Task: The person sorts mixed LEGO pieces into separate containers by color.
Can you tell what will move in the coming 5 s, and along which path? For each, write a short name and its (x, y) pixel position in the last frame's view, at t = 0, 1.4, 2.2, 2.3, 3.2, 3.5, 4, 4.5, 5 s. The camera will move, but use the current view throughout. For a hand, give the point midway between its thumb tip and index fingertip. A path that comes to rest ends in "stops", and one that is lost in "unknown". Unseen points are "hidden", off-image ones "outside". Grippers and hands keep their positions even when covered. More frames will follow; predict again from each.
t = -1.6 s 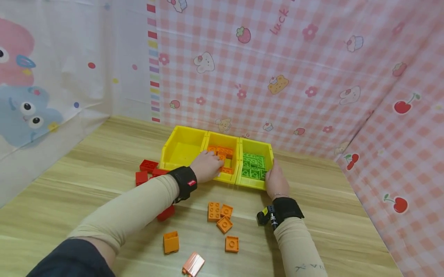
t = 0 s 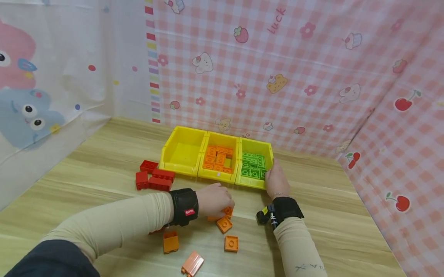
orange square brick: (228, 211) (229, 166) hidden hidden hidden hidden hidden hidden hidden
orange square brick: (224, 224) (224, 224) (224, 224) (224, 224) (228, 224) (228, 192) (221, 154) hidden hidden
left hand: (225, 210) (229, 169) (226, 183) (226, 194) (227, 216) (229, 189) (221, 155) (219, 159) (216, 160)

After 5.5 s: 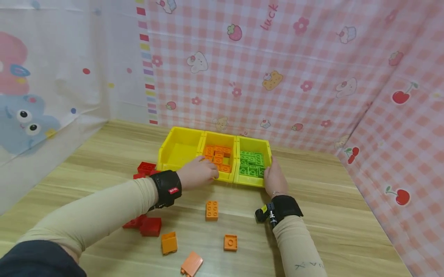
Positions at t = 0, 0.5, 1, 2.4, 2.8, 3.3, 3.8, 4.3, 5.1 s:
orange square brick: (230, 242) (230, 242) (235, 244) (222, 152) (222, 153) hidden hidden hidden hidden
left hand: (215, 179) (228, 217) (234, 239) (222, 152) (221, 154) (223, 156) (217, 197) (213, 211) (213, 208)

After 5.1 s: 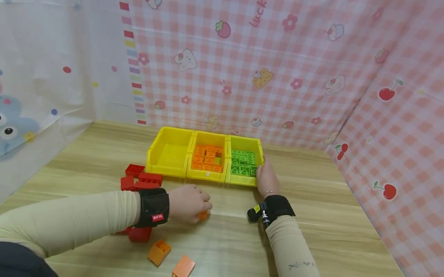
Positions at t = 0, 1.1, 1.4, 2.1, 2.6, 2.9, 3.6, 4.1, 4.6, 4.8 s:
orange six-stud brick: (203, 215) (203, 149) (203, 149) (203, 150) (199, 150) (199, 150) (199, 150) (199, 150) hidden hidden
tall orange block: (159, 252) (159, 252) (159, 252) (159, 252) (159, 252) (159, 252) (163, 251) (196, 179) (201, 159) (202, 160)
left hand: (204, 210) (203, 146) (202, 149) (202, 149) (199, 180) (179, 222) (165, 248) (196, 183) (203, 158) (203, 157)

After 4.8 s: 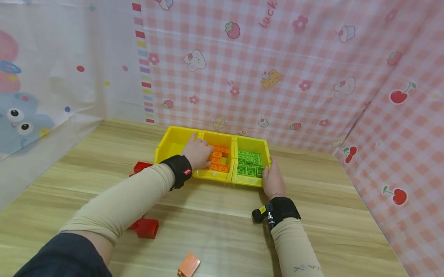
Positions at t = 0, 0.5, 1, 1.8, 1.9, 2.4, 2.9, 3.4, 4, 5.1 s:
glossy orange block: (189, 265) (189, 265) (189, 265) (191, 269) (191, 271) (208, 218) (220, 157) (217, 159) stops
left hand: (210, 156) (209, 157) (201, 195) (193, 267) (194, 268) (212, 215) (217, 164) (215, 163) (181, 185) (146, 205)

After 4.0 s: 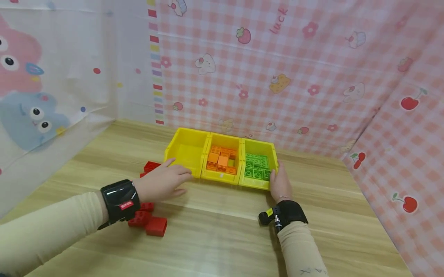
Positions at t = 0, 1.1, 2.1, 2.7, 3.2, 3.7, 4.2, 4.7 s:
red eight-stud brick: (146, 207) (148, 204) (192, 161) (195, 162) (195, 166) (189, 166) stops
long red brick: (165, 186) (165, 186) (165, 186) (165, 186) (165, 186) (165, 186) (161, 189) (163, 195)
left hand: (191, 185) (157, 203) (195, 161) (200, 167) (198, 164) (176, 174) (162, 187) (164, 192)

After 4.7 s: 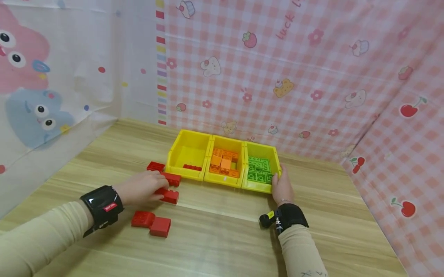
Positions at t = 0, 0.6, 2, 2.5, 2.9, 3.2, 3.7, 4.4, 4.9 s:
long red brick: (169, 196) (193, 158) (194, 162) stops
long red brick: (171, 179) (171, 179) (171, 179) (170, 181) (172, 182) (176, 183) (194, 152) (197, 155) (196, 156)
left hand: (167, 192) (188, 160) (187, 164) (167, 178) (168, 179) (172, 178) (189, 152) (193, 153) (192, 154)

